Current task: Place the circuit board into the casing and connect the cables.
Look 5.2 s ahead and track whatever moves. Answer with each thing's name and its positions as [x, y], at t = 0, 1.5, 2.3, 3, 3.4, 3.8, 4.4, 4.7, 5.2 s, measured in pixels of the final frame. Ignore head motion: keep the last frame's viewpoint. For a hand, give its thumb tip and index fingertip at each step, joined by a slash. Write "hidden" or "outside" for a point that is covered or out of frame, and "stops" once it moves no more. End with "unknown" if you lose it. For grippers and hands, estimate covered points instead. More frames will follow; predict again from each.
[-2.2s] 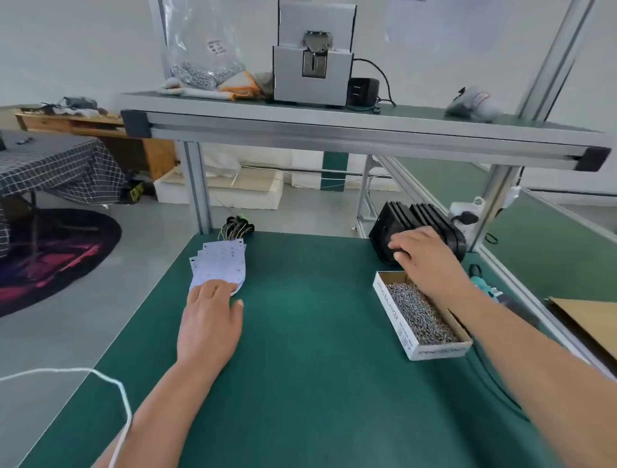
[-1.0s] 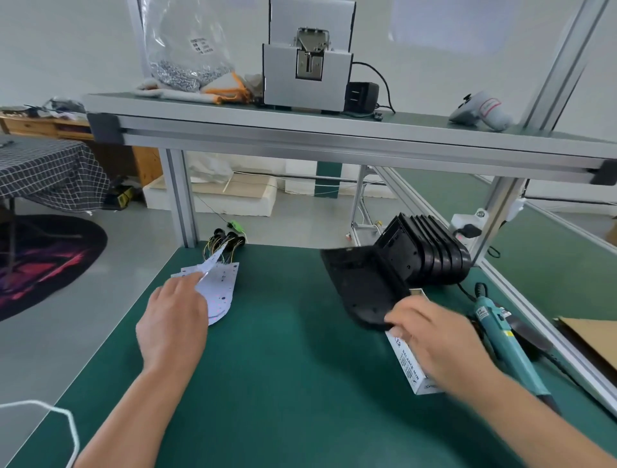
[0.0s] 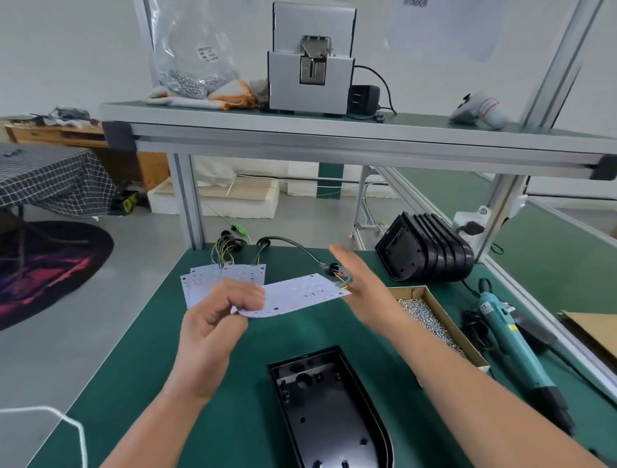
white LED circuit board with black cable: [289, 295] [233, 288] [228, 288] [258, 303] [269, 318] [281, 329] [284, 323] stops
black plastic casing: [330, 413] [330, 413] [330, 413] [330, 413] [330, 413] [330, 413] [330, 413] [330, 413] [347, 419]
left hand: [238, 325]/[257, 313] [246, 294]/[255, 293] [236, 294]/[238, 294] [254, 311]/[258, 317] [264, 324]/[277, 317] [279, 331]/[288, 326] [278, 323]/[294, 324] stops
right hand: [347, 291]/[328, 254] [281, 300]/[272, 285] [297, 257]/[292, 259] [345, 291]/[343, 285] [378, 287]/[374, 288] [380, 338]/[370, 328] [364, 377]/[348, 373] [360, 373]/[352, 376] [334, 358]/[333, 354]

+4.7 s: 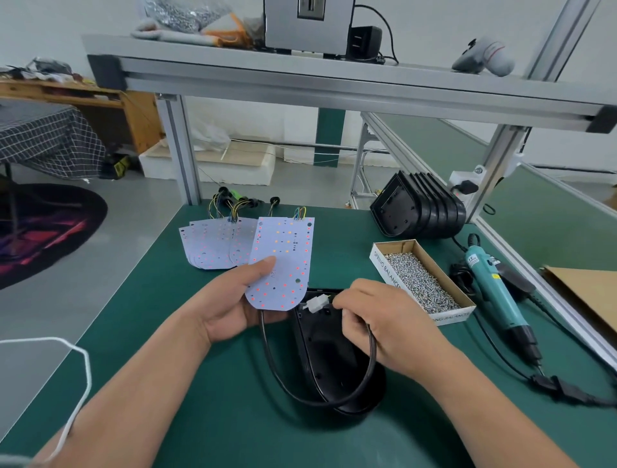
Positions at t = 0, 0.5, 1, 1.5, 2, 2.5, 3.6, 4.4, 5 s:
white LED circuit board with black cable: [281, 262] [280, 263] [286, 259] [284, 246] [308, 261] [312, 267] [338, 256] [333, 259] [347, 255]
black plastic casing: [337, 351] [338, 348] [344, 344] [325, 345] [329, 351] [337, 349] [347, 326] [343, 334] [354, 327]
left hand: [274, 263]/[288, 267] [275, 263]/[290, 267] [277, 258]/[296, 260] [273, 247]/[306, 252] [294, 259]/[322, 269] [304, 266]/[324, 273] [325, 289]/[333, 283] [311, 298]/[323, 292] [312, 293]/[325, 285]
right hand: [350, 309]/[343, 312] [326, 298]/[326, 295] [325, 302]/[327, 299] [315, 289]/[323, 281] [321, 296]/[327, 282] [338, 272]/[321, 286] [361, 267]/[345, 275] [358, 267]/[338, 274] [370, 265]/[355, 269]

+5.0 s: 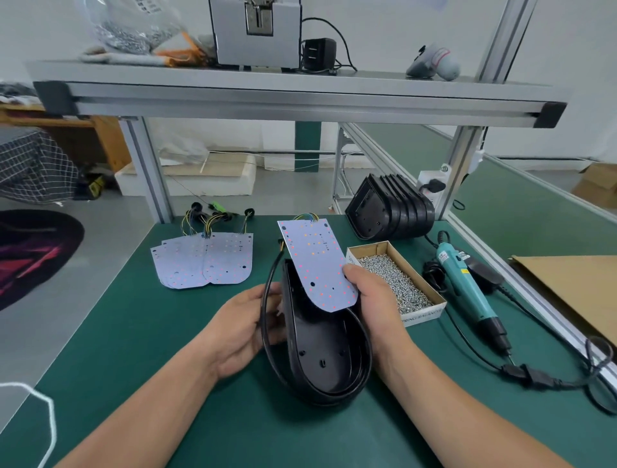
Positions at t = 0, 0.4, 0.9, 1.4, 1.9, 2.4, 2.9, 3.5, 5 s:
white LED circuit board with black cable: [317, 263] [343, 255] [322, 260] [315, 258] [371, 238] [363, 242] [392, 232] [391, 239] [345, 266]
black plastic casing: [326, 336] [333, 311] [315, 325] [319, 337] [357, 308] [348, 308] [364, 291] [363, 295] [329, 329]
left hand: [285, 304]/[299, 294] [282, 287]/[311, 331] [293, 298]/[287, 285] [297, 293]/[308, 292] [267, 278]/[262, 290] [291, 309]/[263, 309] [263, 310]/[248, 315] [264, 286]/[234, 296] [292, 296]/[295, 298]
right hand: [340, 271]/[326, 276] [361, 267]/[358, 276] [340, 276]/[331, 272] [333, 272]/[325, 269] [383, 260]/[364, 248] [373, 261]/[354, 257] [393, 250]/[374, 243] [396, 253]/[378, 248] [358, 269]/[348, 275]

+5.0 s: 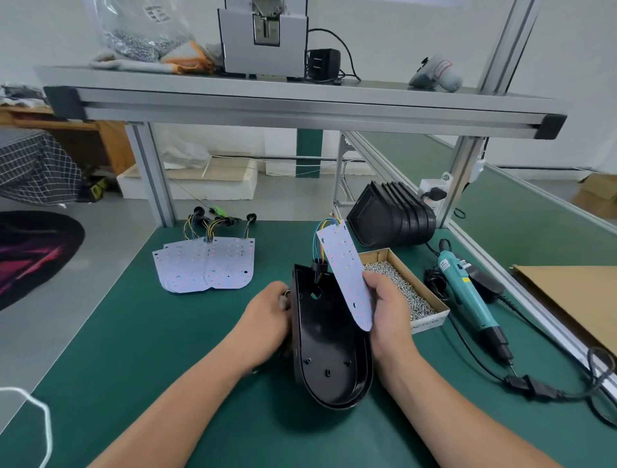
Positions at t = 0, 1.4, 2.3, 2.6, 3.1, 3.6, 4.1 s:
white LED circuit board with black cable: [347, 273] [329, 341] [340, 341] [343, 341] [332, 351] [331, 357] [335, 342]
black plastic casing: [331, 336] [287, 318] [282, 320] [284, 321] [287, 319] [293, 318] [292, 311]
left hand: [294, 302]/[297, 304] [261, 283]/[269, 291] [258, 288]/[270, 281] [262, 288]/[274, 280] [266, 283]/[277, 275] [275, 285]/[280, 279] [279, 291]/[288, 283]
right hand: [360, 275]/[350, 281] [272, 274]/[272, 256] [274, 278]/[270, 281] [273, 271]/[278, 266] [279, 279]/[271, 275] [277, 279]/[270, 281] [316, 300]/[325, 276]

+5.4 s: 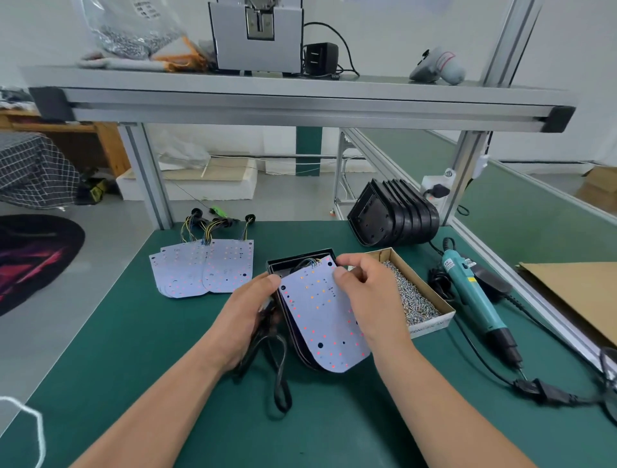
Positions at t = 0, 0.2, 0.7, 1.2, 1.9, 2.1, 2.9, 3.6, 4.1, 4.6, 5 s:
white LED circuit board with black cable: [325, 314] [321, 315] [316, 309] [320, 315] [320, 308] [321, 311] [321, 326] [340, 303] [353, 286] [324, 287] [322, 287]
black plastic casing: [308, 309] [307, 309] [308, 305] [309, 304] [314, 301] [317, 307] [316, 322] [340, 301] [354, 283] [324, 286] [322, 286]
left hand: [278, 276]/[297, 286] [277, 280]/[297, 280] [278, 280]/[297, 277] [297, 281]/[301, 270] [300, 286]/[300, 271] [303, 287]/[302, 273] [271, 291]/[250, 292] [267, 266]/[268, 250] [281, 286]/[287, 272] [310, 307]/[303, 297] [314, 333]/[303, 297]
right hand: [338, 269]/[336, 262] [338, 271]/[333, 266] [338, 267]/[334, 262] [334, 271]/[325, 254] [322, 277]/[324, 263] [321, 279]/[324, 264] [315, 290]/[316, 275] [344, 268]/[345, 260] [365, 258]/[368, 254] [332, 284]/[338, 254] [329, 294]/[338, 252]

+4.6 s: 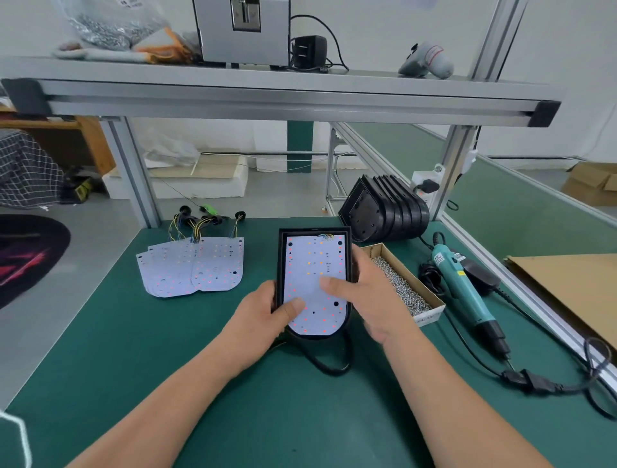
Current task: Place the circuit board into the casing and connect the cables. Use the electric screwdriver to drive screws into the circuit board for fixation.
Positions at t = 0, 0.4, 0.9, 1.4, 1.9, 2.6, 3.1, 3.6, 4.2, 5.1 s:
white LED circuit board with black cable: [315, 284] [313, 283] [308, 278] [303, 270] [314, 285] [304, 305] [334, 283] [316, 315] [323, 312] [323, 312]
black plastic casing: [315, 283] [313, 282] [308, 277] [304, 268] [315, 284] [305, 305] [336, 281] [316, 314] [322, 311] [322, 311]
teal electric screwdriver: [467, 291] [467, 291] [467, 291] [467, 291] [467, 291] [467, 291] [467, 291] [467, 291] [467, 291] [496, 272]
left hand: [301, 304]/[294, 294] [306, 330]/[294, 294] [302, 321]/[291, 288] [295, 317]/[286, 283] [297, 313]/[293, 293] [286, 286]/[285, 278] [287, 359]/[301, 338] [264, 311]/[284, 292] [301, 323]/[307, 300] [366, 294]/[363, 294]
right hand: [323, 280]/[329, 250] [320, 290]/[329, 248] [316, 292]/[321, 259] [320, 303]/[317, 267] [329, 258]/[324, 253] [314, 277]/[311, 264] [344, 264]/[337, 259] [329, 288]/[322, 270] [371, 266]/[368, 263] [493, 273]/[469, 275]

